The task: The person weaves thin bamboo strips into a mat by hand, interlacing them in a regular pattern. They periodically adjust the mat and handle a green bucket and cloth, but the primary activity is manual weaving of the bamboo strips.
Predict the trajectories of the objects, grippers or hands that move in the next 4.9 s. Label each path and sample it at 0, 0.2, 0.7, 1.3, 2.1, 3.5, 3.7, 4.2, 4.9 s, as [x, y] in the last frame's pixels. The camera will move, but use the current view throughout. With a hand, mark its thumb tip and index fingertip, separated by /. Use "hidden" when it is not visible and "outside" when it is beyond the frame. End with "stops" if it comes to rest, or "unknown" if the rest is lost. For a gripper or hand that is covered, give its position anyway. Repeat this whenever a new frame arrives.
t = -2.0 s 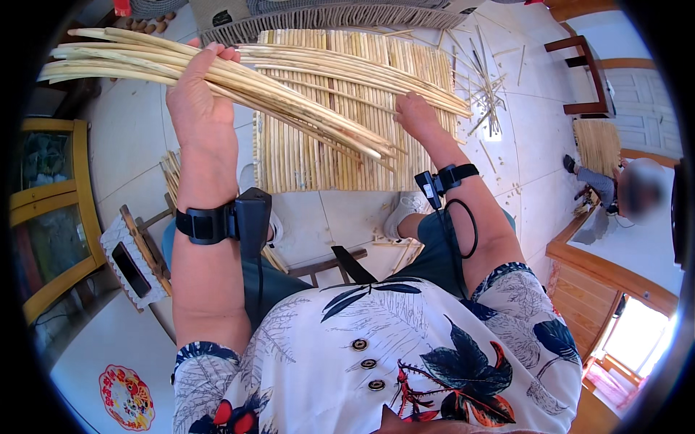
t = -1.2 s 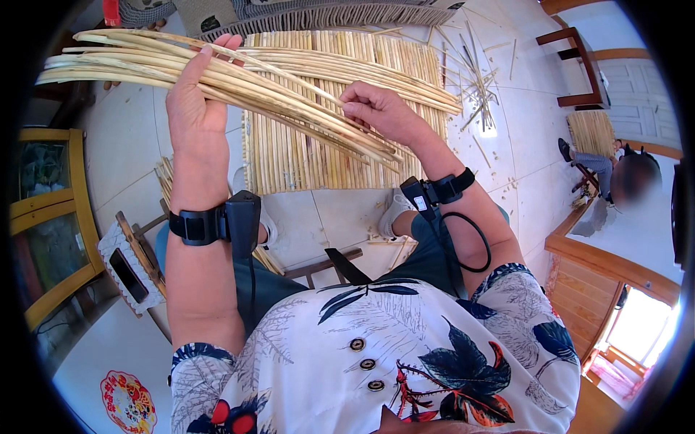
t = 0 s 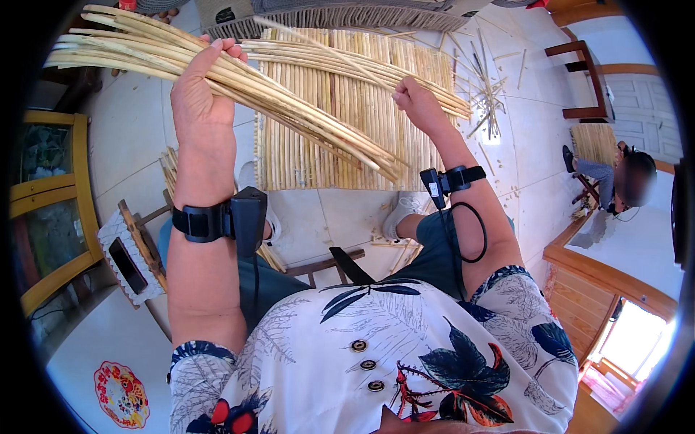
single bamboo strip: [331, 50] [323, 32] [269, 64] hidden hidden hidden hidden hidden hidden
single bamboo strip: hidden hidden hidden [323, 77] [283, 67] hidden hidden hidden hidden
single bamboo strip: hidden hidden hidden hidden hidden [326, 67] [326, 39] [276, 70] [291, 79]
left hand: [220, 44]/[205, 41] [229, 41]/[217, 36] [233, 44]/[231, 38] [219, 45]/[204, 44] [228, 44]/[220, 39] [224, 46]/[210, 42] [227, 46]/[215, 42] [228, 44]/[220, 40] [209, 47]/[203, 43]
right hand: [392, 95]/[400, 94] [382, 86]/[385, 88] [368, 103]/[366, 100] [399, 113]/[404, 105] [361, 113]/[360, 115] [395, 98]/[400, 96] [386, 89]/[389, 92] [360, 113]/[361, 116] [407, 102]/[411, 85]

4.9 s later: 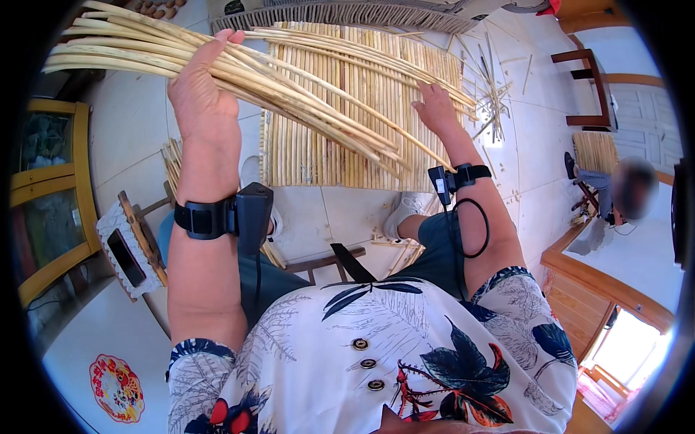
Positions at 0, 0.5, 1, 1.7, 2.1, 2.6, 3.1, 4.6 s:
large bundle of bamboo strips: [227, 68] [225, 66] [229, 62] [255, 59] [206, 68] [125, 153] [119, 231] [190, 187]
single bamboo strip: hidden [340, 71] [305, 26] [284, 55] hidden hidden hidden hidden
left hand: [222, 36]/[214, 32] [226, 37]/[209, 30] [232, 37]/[217, 28] [258, 38]/[262, 27] [204, 27]/[207, 19] unknown
right hand: [415, 103]/[420, 86] [409, 108]/[415, 106] [387, 91]/[384, 106] [350, 112]/[349, 127] [394, 82]/[382, 88] [416, 70]/[401, 75] [411, 82]/[401, 88] [378, 111]/[375, 112]

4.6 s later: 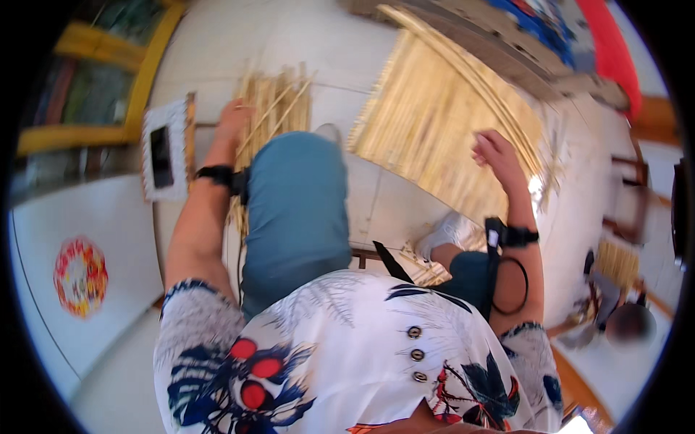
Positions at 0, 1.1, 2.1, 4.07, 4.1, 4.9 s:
small bunch of bamboo strips: [476, 76] [467, 68] [421, 39] [246, 147] [244, 147] hidden
left hand: [244, 111]/[238, 103] [483, 100]/[484, 99] [476, 39]/[469, 33] [253, 165]/[245, 161] [254, 167]/[245, 162] [298, 65]/[298, 47]
right hand: [477, 135]/[471, 135] [505, 129]/[510, 115] [447, 127]/[452, 107] [523, 282]/[527, 280] stops

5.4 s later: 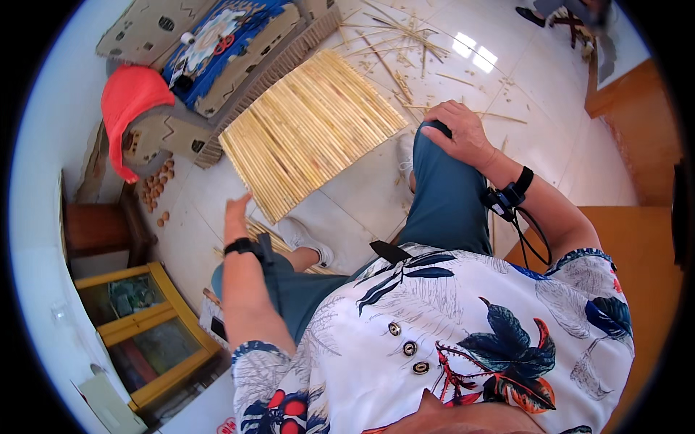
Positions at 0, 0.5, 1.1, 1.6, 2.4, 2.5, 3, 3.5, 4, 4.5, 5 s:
woven bamboo mat: [309, 128] [312, 118] [405, 73] [485, 100] [560, 176] [562, 180] [560, 210] [554, 216] [556, 249] [556, 249] hidden
left hand: [250, 189]/[241, 197] [270, 181]/[271, 176] [406, 87]/[393, 78] [530, 128]/[532, 111] [244, 165]/[241, 157] [240, 174]/[239, 167] [243, 190]/[241, 181] [243, 203]/[240, 192] [233, 244]/[222, 232] [241, 279]/[221, 258] [232, 281]/[217, 261]
right hand: [430, 130]/[435, 122] [436, 128]/[443, 120] [462, 61]/[449, 33] [536, 82]/[533, 72] [587, 163]/[589, 156] [588, 172]/[590, 164] [592, 224]/[594, 216] [596, 221]/[606, 210] [555, 184]/[557, 175] [522, 143]/[521, 130] [512, 132]/[508, 111]

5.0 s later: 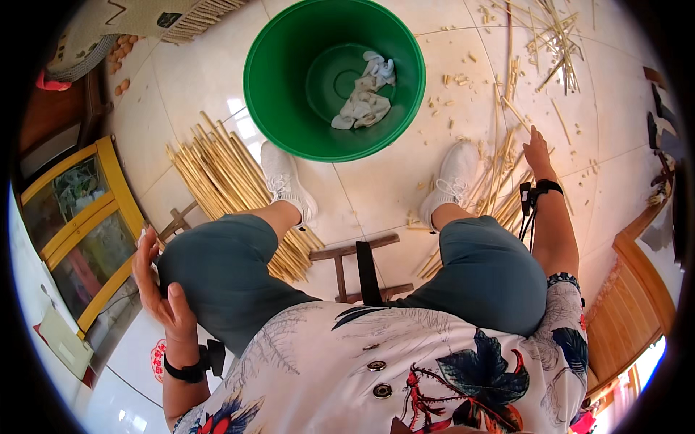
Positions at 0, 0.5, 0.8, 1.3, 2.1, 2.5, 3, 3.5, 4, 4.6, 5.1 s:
white cloth: [366, 94] [366, 94] [366, 94] [376, 95] [378, 115] [345, 107] [343, 79] [383, 97] [361, 75] [370, 83] [377, 86]
left hand: [170, 281]/[143, 234] [194, 166]/[201, 114] [350, 108]/[372, 95] [372, 98]/[390, 86] [369, 130]/[374, 110] [333, 126]/[340, 124] [346, 78]/[344, 70] [376, 100]/[384, 94] [350, 81]/[353, 73] [362, 86]/[356, 79] [371, 102]/[369, 92]
right hand: [524, 144]/[532, 124] [502, 128]/[510, 113] [428, 82]/[440, 49] [420, 88]/[422, 52] [416, 84]/[416, 53] [415, 84]/[415, 55] [415, 85]/[416, 56] [417, 85]/[418, 57] [416, 86]/[417, 60] [410, 82]/[411, 59] [411, 84]/[410, 60]

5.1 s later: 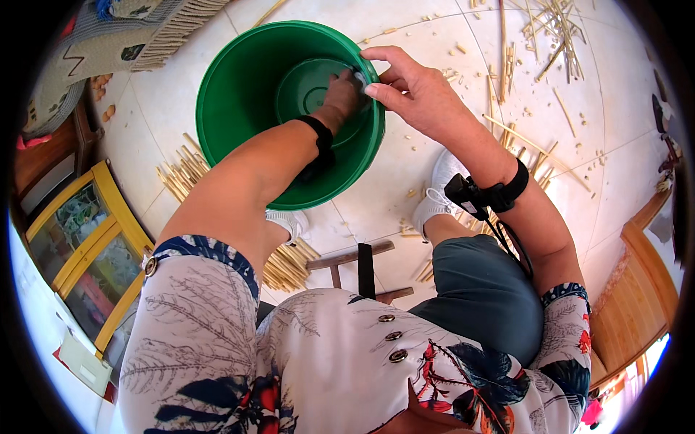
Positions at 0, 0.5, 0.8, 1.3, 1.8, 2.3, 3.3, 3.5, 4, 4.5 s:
white cloth: [354, 81] [299, 72] [342, 131] [314, 81] [349, 126] [300, 73] [276, 118] [343, 199] [412, 273] [349, 279]
left hand: [359, 93]/[356, 81] [308, 92]/[311, 75] [346, 122]/[350, 112] [311, 82]/[315, 72] [357, 121]/[356, 117] [307, 67]/[300, 67] [277, 162]/[285, 78] [354, 260]/[358, 145] [299, 314]/[205, 248] [293, 296]/[298, 237]
right hand: [372, 89]/[367, 58] [370, 90]/[367, 59] [370, 90]/[368, 59] [372, 89]/[369, 60] [366, 88]/[364, 62] [367, 88]/[366, 62] [424, 131]/[413, 73] [439, 261]/[421, 109] [433, 323]/[423, 222] [353, 312]/[333, 240]

